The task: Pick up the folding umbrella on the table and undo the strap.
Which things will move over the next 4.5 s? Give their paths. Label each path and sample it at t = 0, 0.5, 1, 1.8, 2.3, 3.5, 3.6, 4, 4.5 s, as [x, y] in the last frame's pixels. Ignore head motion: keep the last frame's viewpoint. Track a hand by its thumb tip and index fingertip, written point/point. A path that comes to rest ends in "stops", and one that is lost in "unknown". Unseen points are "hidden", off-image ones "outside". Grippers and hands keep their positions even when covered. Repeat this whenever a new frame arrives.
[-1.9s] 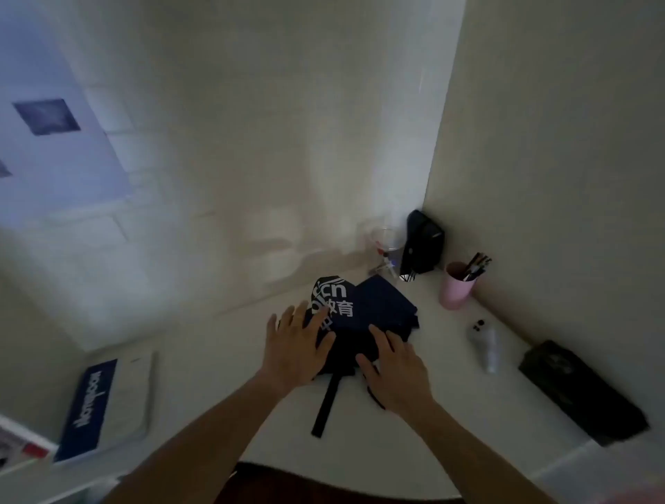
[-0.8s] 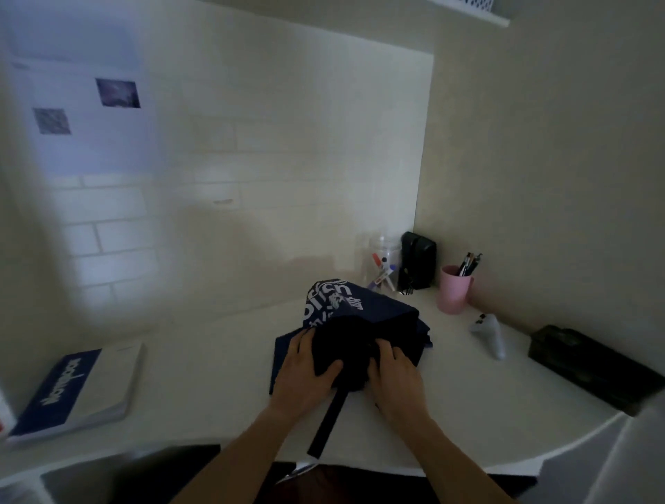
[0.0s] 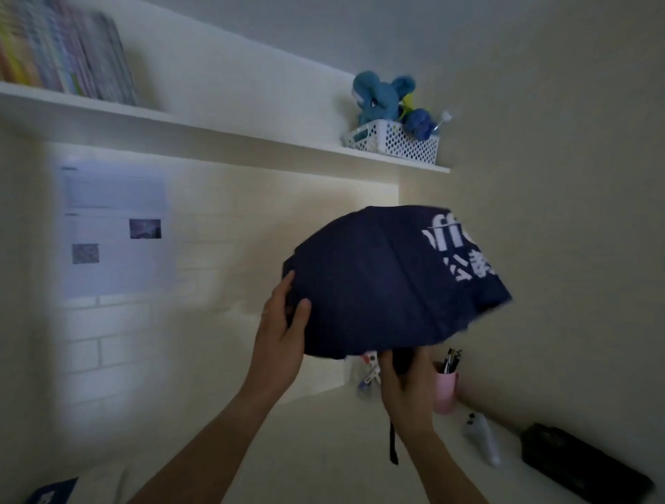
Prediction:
navy folding umbrella: [387, 286] [383, 282] [385, 279] [387, 330] [384, 341] [315, 476] [310, 478] [334, 451] [341, 452]
left hand: [304, 297]/[293, 270] [293, 291]/[267, 276] [290, 306]/[284, 295] [294, 326]/[297, 346] [305, 334]/[312, 334] [317, 389]/[322, 386] [317, 383]/[320, 384] [346, 474]/[310, 464] [327, 493]/[321, 490]
right hand: [385, 341]/[395, 329] [389, 336]/[392, 323] [380, 339]/[384, 344] [403, 378]/[391, 373] [393, 395]/[381, 382] [305, 398]/[320, 360] [304, 395]/[318, 370] [373, 387]/[370, 384] [421, 374]/[405, 378]

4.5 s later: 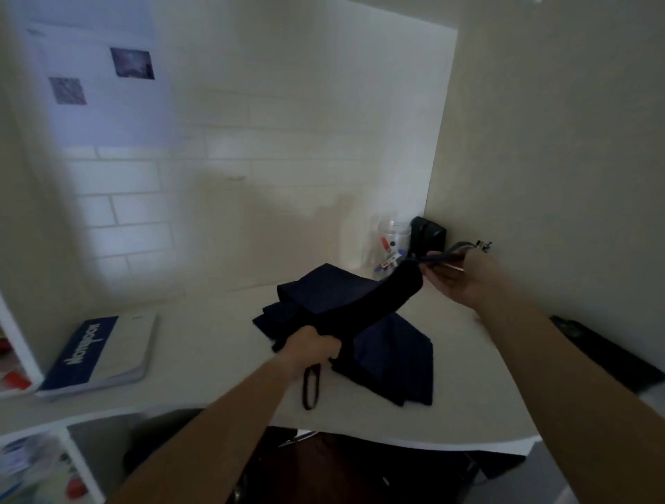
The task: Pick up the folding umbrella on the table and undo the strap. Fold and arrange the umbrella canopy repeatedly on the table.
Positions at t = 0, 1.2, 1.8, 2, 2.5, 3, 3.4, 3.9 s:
navy folding umbrella: [353, 322] [295, 232] [294, 313] [291, 318] [292, 343] [285, 335] [292, 328] [294, 324]
left hand: [339, 351]/[333, 348] [254, 211]/[247, 217] [244, 306]/[229, 299] [305, 372]/[299, 337] [281, 426]/[291, 424] [286, 427]/[292, 422] [285, 373]/[282, 349] [290, 383]/[289, 344]
right hand: [451, 257]/[432, 259] [365, 173]/[358, 163] [334, 369]/[327, 350] [340, 410]/[335, 393] outside/[355, 488] [321, 375]/[312, 357] [307, 386]/[308, 354] [304, 383]/[302, 351]

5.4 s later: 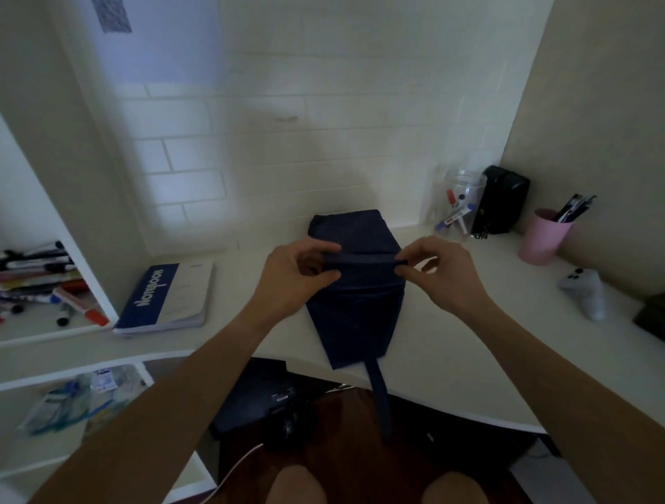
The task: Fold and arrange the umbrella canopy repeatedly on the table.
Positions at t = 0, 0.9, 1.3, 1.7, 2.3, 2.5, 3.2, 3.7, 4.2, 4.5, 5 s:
left hand: [338, 275]/[338, 251] [349, 318]/[352, 306] [352, 348]/[359, 320] [346, 357]/[334, 305] [340, 362]/[325, 304] [341, 362]/[326, 303] [344, 360]/[329, 301] [335, 306]/[319, 336] [330, 316]/[321, 304] [337, 338]/[330, 319] [338, 357]/[331, 319]
right hand: [400, 271]/[400, 261] [406, 350]/[395, 352] [354, 323]/[347, 300] [368, 346]/[365, 303] [388, 258]/[401, 236] [375, 257]/[379, 230] [398, 335]/[395, 320] [402, 343]/[393, 326] [402, 339]/[401, 332] [412, 344]/[404, 346] [365, 317]/[354, 299]

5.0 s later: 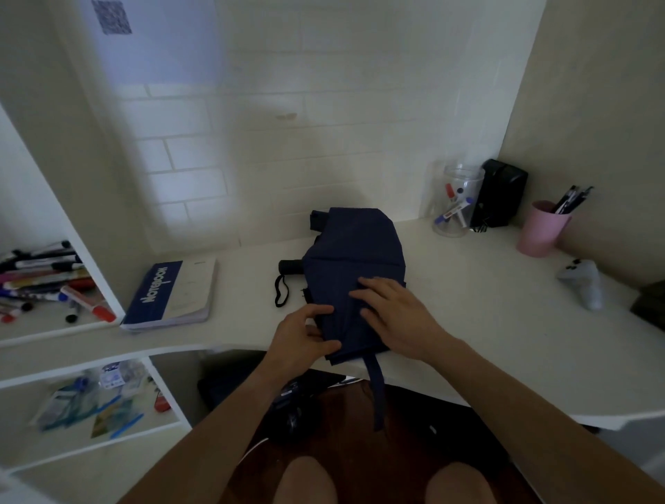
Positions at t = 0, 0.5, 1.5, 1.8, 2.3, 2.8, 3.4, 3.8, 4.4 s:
navy folding umbrella: [353, 275] [354, 274] [355, 279] [354, 278] [351, 280] [357, 284] [356, 287] stops
left hand: [339, 348]/[332, 312] [360, 321]/[362, 303] [348, 351]/[337, 303] [348, 350]/[337, 304] [347, 349]/[339, 306] [345, 308]/[333, 285] [350, 331]/[344, 315] [337, 312]/[341, 318] [327, 322]/[317, 287]
right hand: [365, 309]/[354, 292] [363, 338]/[359, 301] [369, 238]/[380, 228] [378, 232]/[380, 213] [395, 313]/[389, 306] [400, 341]/[394, 333] [405, 306]/[406, 299] [403, 317]/[403, 317] [397, 336]/[397, 319]

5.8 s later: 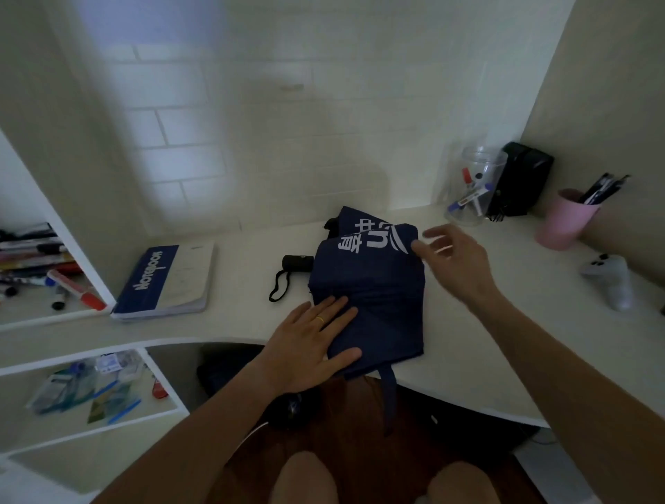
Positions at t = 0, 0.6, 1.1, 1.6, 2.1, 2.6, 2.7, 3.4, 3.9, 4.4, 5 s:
left hand: [356, 348]/[353, 305] [357, 341]/[355, 299] [356, 340]/[355, 298] [358, 341]/[317, 285] [346, 294]/[336, 290] [343, 329]/[335, 285] [344, 334]/[334, 281] [349, 337]/[335, 279] [352, 343]/[333, 278] [368, 336]/[371, 302] [356, 346]/[352, 300]
right hand: [412, 244]/[422, 238] [397, 239]/[397, 215] [421, 305]/[420, 298] [425, 330]/[423, 326] [424, 342]/[419, 337] [417, 306]/[418, 291] [416, 308]/[418, 291] [414, 331]/[415, 305] [377, 326]/[376, 288] [379, 341]/[380, 299] [422, 245]/[433, 235]

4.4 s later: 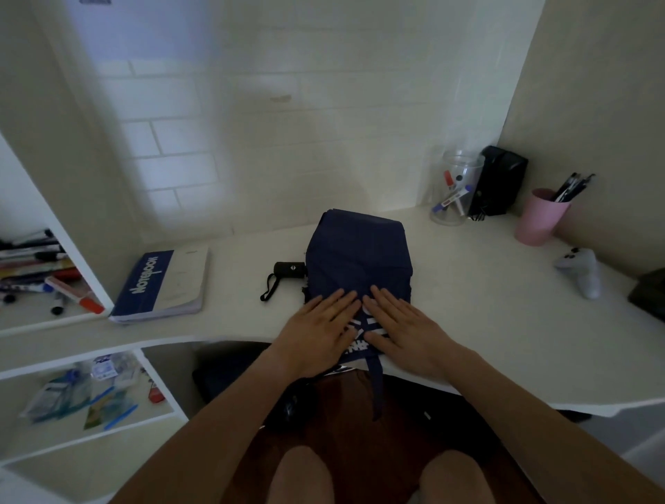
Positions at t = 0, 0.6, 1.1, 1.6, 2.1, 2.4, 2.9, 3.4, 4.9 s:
left hand: [356, 329]/[359, 298] [345, 339]/[341, 296] [345, 339]/[341, 302] [346, 338]/[334, 313] [334, 315]/[325, 328] [327, 315]/[313, 334] [318, 277]/[308, 266] [359, 324]/[362, 296] [334, 334]/[339, 302]
right hand: [367, 334]/[367, 294] [404, 242]/[414, 233] [395, 244]/[394, 211] [401, 339]/[391, 306] [407, 338]/[403, 327] [412, 338]/[407, 333] [408, 352]/[400, 348] [377, 304]/[365, 286] [392, 280]/[396, 262]

